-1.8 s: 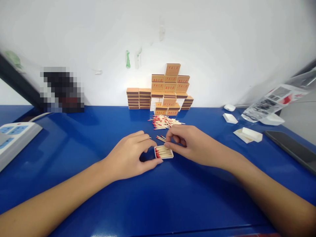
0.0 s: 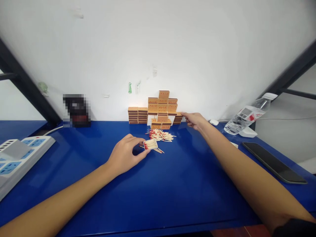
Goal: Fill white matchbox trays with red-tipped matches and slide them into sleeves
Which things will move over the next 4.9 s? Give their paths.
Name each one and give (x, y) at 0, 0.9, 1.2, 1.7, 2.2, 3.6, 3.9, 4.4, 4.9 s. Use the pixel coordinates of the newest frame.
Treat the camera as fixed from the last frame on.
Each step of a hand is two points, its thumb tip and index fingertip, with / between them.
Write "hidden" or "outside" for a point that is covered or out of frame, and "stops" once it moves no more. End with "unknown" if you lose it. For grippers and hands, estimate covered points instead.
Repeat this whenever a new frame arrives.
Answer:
orange matchbox sleeve: (179, 114) (164, 138) (163, 139) (162, 144) (165, 147) (130, 105) (135, 104) (142, 106) (143, 106)
orange matchbox sleeve: (178, 118) (178, 118) (178, 118) (178, 118) (178, 118) (178, 118) (178, 118) (178, 118) (181, 124)
left hand: (148, 149)/(146, 143) (149, 149)/(147, 140) (148, 150)/(147, 140) (150, 152)/(149, 142) (151, 155)/(151, 145) (128, 109)/(125, 104) (134, 106)/(131, 102) (140, 108)/(138, 104) (139, 136)/(139, 136)
right hand: (181, 112)/(182, 114) (167, 135)/(171, 144) (166, 137)/(170, 145) (164, 142)/(169, 148) (168, 139)/(176, 152) (168, 142)/(162, 132) (169, 140)/(163, 138) (172, 132)/(172, 136) unknown

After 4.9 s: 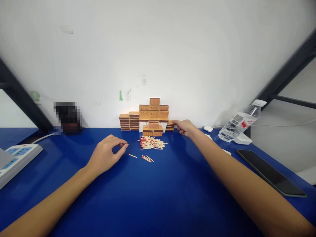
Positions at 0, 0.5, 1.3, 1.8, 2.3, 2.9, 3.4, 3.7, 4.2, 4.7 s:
orange matchbox sleeve: (172, 131) (175, 139) (114, 163) hidden hidden hidden hidden hidden hidden hidden
white matchbox tray: (228, 152) (225, 152) (222, 152) (146, 173) (145, 173) (144, 170) stops
bunch of red-tipped matches: (148, 159) (148, 159) (148, 159) (148, 159) (145, 158) (153, 154) (156, 156) stops
left hand: (126, 145)/(127, 145) (132, 154)/(134, 151) (118, 167)/(125, 158) (139, 180)/(141, 164) (140, 182)/(141, 174) (139, 178)/(140, 169) stops

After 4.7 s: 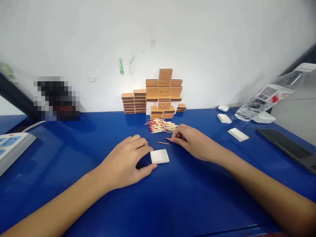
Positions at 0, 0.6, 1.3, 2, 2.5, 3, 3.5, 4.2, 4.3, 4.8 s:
white matchbox tray: (159, 157) (156, 153) (156, 156) (157, 157) (157, 156) (157, 157) (160, 166) (158, 156) (160, 156) (162, 160)
bunch of red-tipped matches: (168, 140) (162, 143) (155, 158) (156, 161) (156, 159) (155, 163) (160, 161) stops
single red-tipped match: (146, 142) (146, 142) (146, 142) (146, 142) (146, 142) (145, 143) (145, 143) (160, 155) hidden hidden
left hand: (155, 163)/(154, 153) (152, 161)/(151, 151) (153, 163)/(150, 155) (154, 164)/(151, 156) (153, 164)/(151, 154) (154, 163)/(151, 155) (157, 176)/(151, 165) (155, 163)/(151, 155) (155, 162)/(154, 153) (157, 167)/(156, 158)
right hand: (171, 137)/(175, 142) (162, 143)/(167, 145) (160, 154)/(160, 156) (164, 155)/(164, 156) (169, 156)/(169, 159) (163, 158)/(160, 162) (149, 143)/(150, 143) (161, 151)/(164, 156) (169, 136)/(172, 140) (171, 132)/(173, 133)

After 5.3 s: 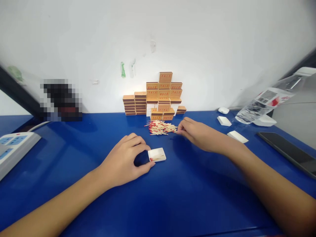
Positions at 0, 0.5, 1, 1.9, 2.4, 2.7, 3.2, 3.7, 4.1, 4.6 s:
bunch of red-tipped matches: (174, 132) (156, 157) (157, 156) (159, 158) (159, 158) (159, 158) hidden hidden hidden hidden
bunch of red-tipped matches: hidden hidden hidden (171, 128) (169, 131) (174, 132) (157, 155) (158, 156) (158, 158) (160, 158)
right hand: (178, 131)/(180, 135) (161, 154)/(161, 157) (160, 154)/(162, 157) (175, 128)/(172, 129) (170, 132)/(174, 135) (177, 129)/(180, 133) (161, 154)/(161, 154) (161, 154)/(163, 157) (161, 155)/(163, 158) (169, 135)/(172, 134)

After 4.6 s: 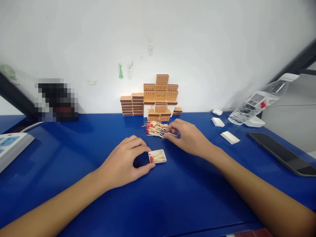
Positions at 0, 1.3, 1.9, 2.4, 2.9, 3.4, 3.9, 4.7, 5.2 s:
bunch of red-tipped matches: (162, 134) (154, 153) (155, 155) stops
right hand: (166, 135)/(169, 134) (158, 151)/(159, 152) (162, 158)/(161, 155) (162, 152)/(161, 156) (161, 153)/(161, 156) (166, 139)/(167, 141) (173, 136)/(175, 140) (171, 137)/(174, 140) (177, 135)/(181, 140)

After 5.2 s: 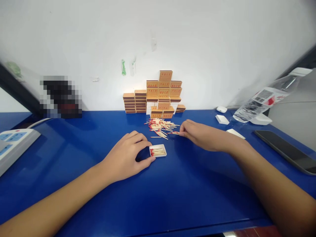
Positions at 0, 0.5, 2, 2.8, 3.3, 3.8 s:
bunch of red-tipped matches: (176, 134) (164, 142) (157, 152) stops
single red-tipped match: hidden hidden (160, 168) (160, 168) (166, 165) (158, 151)
right hand: (180, 132)/(184, 137) (174, 142)/(174, 148) (165, 150)/(167, 155) (158, 154)/(167, 157) (167, 163)/(170, 165) (163, 149)/(164, 151)

